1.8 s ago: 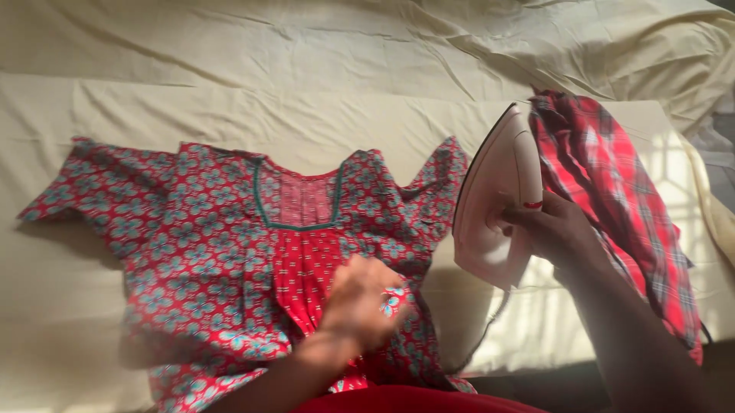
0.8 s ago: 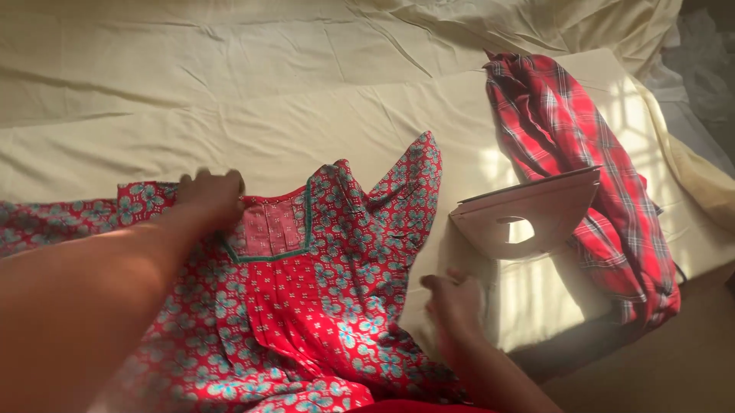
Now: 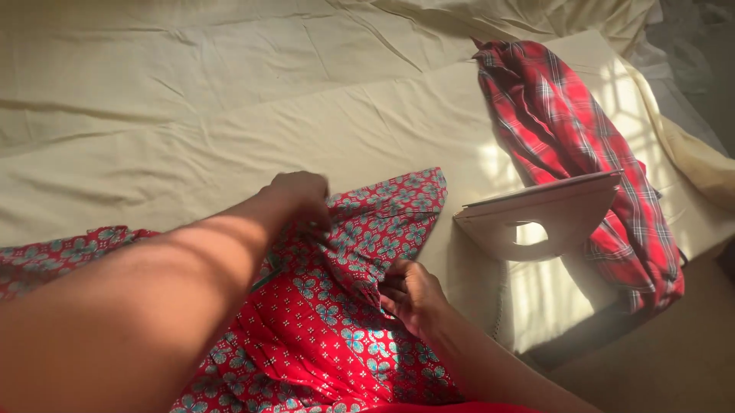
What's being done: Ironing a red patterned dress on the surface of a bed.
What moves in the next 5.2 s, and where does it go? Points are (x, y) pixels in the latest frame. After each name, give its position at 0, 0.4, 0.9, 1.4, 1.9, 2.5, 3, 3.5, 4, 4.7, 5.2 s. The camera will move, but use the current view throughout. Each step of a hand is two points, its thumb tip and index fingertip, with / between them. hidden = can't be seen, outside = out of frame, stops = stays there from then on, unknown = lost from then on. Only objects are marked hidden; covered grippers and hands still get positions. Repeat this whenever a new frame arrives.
white and pink clothes iron: (537, 216) (537, 216) (537, 216) (537, 216) (537, 216) (537, 216) (537, 216) (537, 216) (537, 216) (508, 182) (329, 234)
red floral patterned dress: (287, 307) (295, 311) (291, 306) (284, 302) (275, 313) (239, 316) (245, 318) (258, 316) (265, 327) (259, 335) (237, 326)
left hand: (329, 220)/(321, 194) (331, 220)/(320, 210) (332, 212)/(329, 183) (305, 206)/(271, 198) (338, 232)/(339, 219) (309, 356)/(286, 316) (301, 293)/(299, 282) (175, 248)/(162, 238) (263, 218)/(235, 210) (363, 277)/(358, 258) (279, 292)/(228, 265)
right hand: (394, 259)/(391, 263) (413, 200)/(410, 199) (422, 244)/(416, 250) (427, 188)/(412, 188) (407, 271)/(402, 281) outside/(404, 396) (385, 260)/(389, 283) (410, 238)/(403, 244) (408, 275)/(402, 285) (515, 185)/(515, 184) (304, 200)/(334, 205)

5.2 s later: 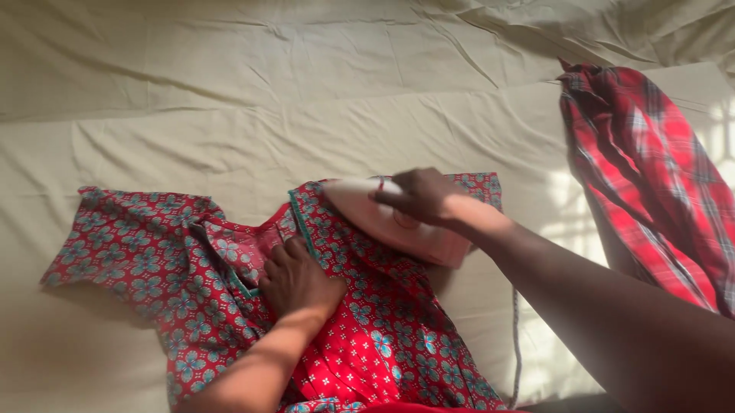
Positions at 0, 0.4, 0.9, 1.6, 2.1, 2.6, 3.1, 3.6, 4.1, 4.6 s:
white and pink clothes iron: (400, 221) (426, 208) (411, 205) (402, 217) (397, 211) (379, 213) (413, 216) (473, 267) (497, 283) (507, 277)
red floral patterned dress: (301, 293) (301, 292) (311, 287) (309, 285) (311, 285) (307, 287) (308, 286) (329, 283) (374, 283) (387, 274)
left hand: (337, 274)/(299, 241) (305, 271)/(273, 238) (276, 225)/(267, 221) (297, 192)/(294, 211) (288, 198)/(282, 195) (281, 202)/(275, 202) (292, 203)/(284, 211) (353, 187)/(345, 171) (413, 186)/(400, 183) (436, 181)/(431, 180)
right hand: (377, 191)/(400, 202) (400, 184)/(423, 197) (387, 190)/(407, 198) (375, 207)/(397, 212) (370, 203)/(393, 210) (354, 205)/(377, 212) (391, 202)/(408, 213) (458, 242)/(471, 261) (488, 254)/(502, 285) (495, 250)/(510, 280)

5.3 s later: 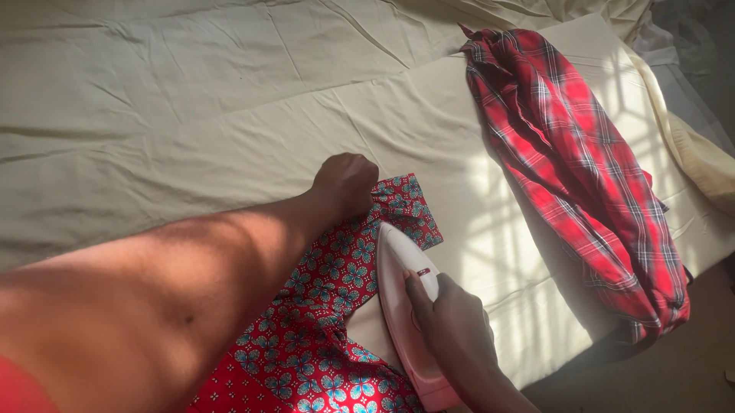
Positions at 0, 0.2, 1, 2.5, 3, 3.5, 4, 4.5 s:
white and pink clothes iron: (418, 313) (425, 307) (422, 278) (468, 267) (526, 244) (386, 267) (421, 225) (409, 227)
red floral patterned dress: (293, 321) (293, 323) (305, 303) (306, 302) (303, 281) (284, 316) stops
left hand: (362, 194)/(359, 192) (361, 188)/(355, 183) (365, 160)/(359, 169) (369, 181)/(371, 171) (415, 204)/(419, 205) (318, 175)/(313, 168) (315, 189)/(310, 187) (328, 186)/(323, 187)
right hand: (410, 275)/(433, 302) (418, 269)/(440, 299) (415, 231)/(433, 259) (466, 225)/(473, 264) (542, 204)/(526, 239) (383, 225)/(397, 239) (407, 180)/(423, 211) (395, 183)/(418, 202)

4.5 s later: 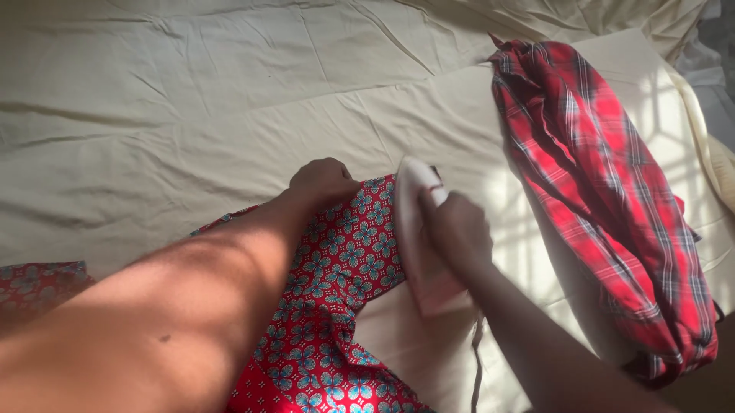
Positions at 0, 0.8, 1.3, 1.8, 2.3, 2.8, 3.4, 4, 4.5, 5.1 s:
white and pink clothes iron: (431, 237) (434, 204) (402, 250) (375, 281) (352, 234) (297, 221) (327, 233) (384, 230) (390, 277) (391, 220)
red floral patterned dress: (296, 315) (299, 310) (286, 310) (255, 318) (229, 324) (189, 338) (189, 338) (189, 338) (189, 338) (201, 337)
left hand: (353, 191)/(347, 191) (354, 186)/(350, 182) (332, 185)/(313, 190) (281, 190)/(260, 196) (245, 206)/(228, 194) (282, 274)/(214, 217) (293, 320)/(213, 218) (295, 319)/(219, 218) (291, 271)/(218, 211) (227, 224)/(211, 203)
right hand: (421, 193)/(441, 213) (426, 161)/(440, 197) (386, 205)/(405, 224) (356, 238)/(371, 239) (327, 200)/(356, 226) (265, 188)/(298, 210) (301, 201)/(330, 216) (361, 189)/(383, 206) (371, 230)/(391, 256) (371, 176)/(393, 201)

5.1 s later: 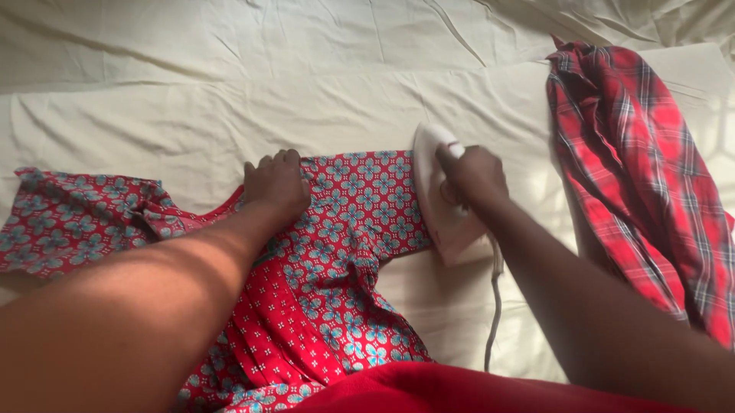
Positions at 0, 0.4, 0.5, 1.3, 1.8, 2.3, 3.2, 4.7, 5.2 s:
white and pink clothes iron: (450, 195) (448, 227) (454, 207) (488, 188) (419, 219) (379, 232) (340, 201) (396, 225) (436, 259)
left hand: (302, 182)/(290, 163) (304, 189)/(288, 158) (304, 191)/(287, 157) (273, 173)/(271, 161) (271, 171)/(261, 177) (259, 174)/(258, 173) (256, 172)/(256, 172) (255, 167)/(249, 162) (254, 171)/(250, 166)
right hand: (438, 151)/(454, 179) (439, 189)/(454, 205) (444, 159)/(457, 185) (486, 145)/(495, 174) (401, 175)/(419, 207) (348, 198)/(375, 220) (309, 173)/(343, 191) (371, 193)/(400, 211) (419, 223)/(443, 250)

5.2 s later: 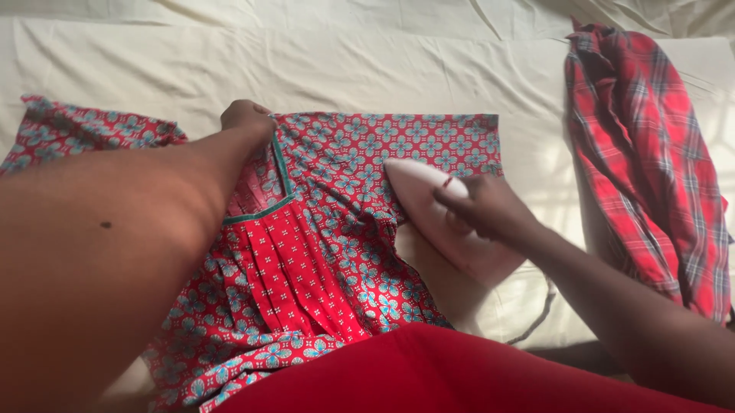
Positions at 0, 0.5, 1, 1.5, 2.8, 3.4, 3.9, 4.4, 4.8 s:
white and pink clothes iron: (455, 220) (530, 151) (564, 157) (516, 133) (533, 158) (518, 188) (493, 197) (508, 184) (486, 189)
red floral patterned dress: (287, 224) (291, 218) (299, 220) (300, 215) (287, 224) stops
left hand: (272, 125)/(268, 120) (280, 128)/(267, 121) (422, 191)/(414, 166) (435, 203)/(437, 204) (422, 145)/(426, 142) (386, 171)/(388, 124) (367, 188)/(355, 131) (360, 193)/(342, 135) (341, 201)/(311, 143)
right hand: (442, 184)/(461, 213) (533, 122)/(536, 147) (575, 113)/(575, 137) (496, 112)/(516, 115) (510, 145)/(526, 148) (499, 169)/(512, 172) (478, 181)/(492, 182) (486, 160)/(500, 171) (464, 170)/(482, 176)

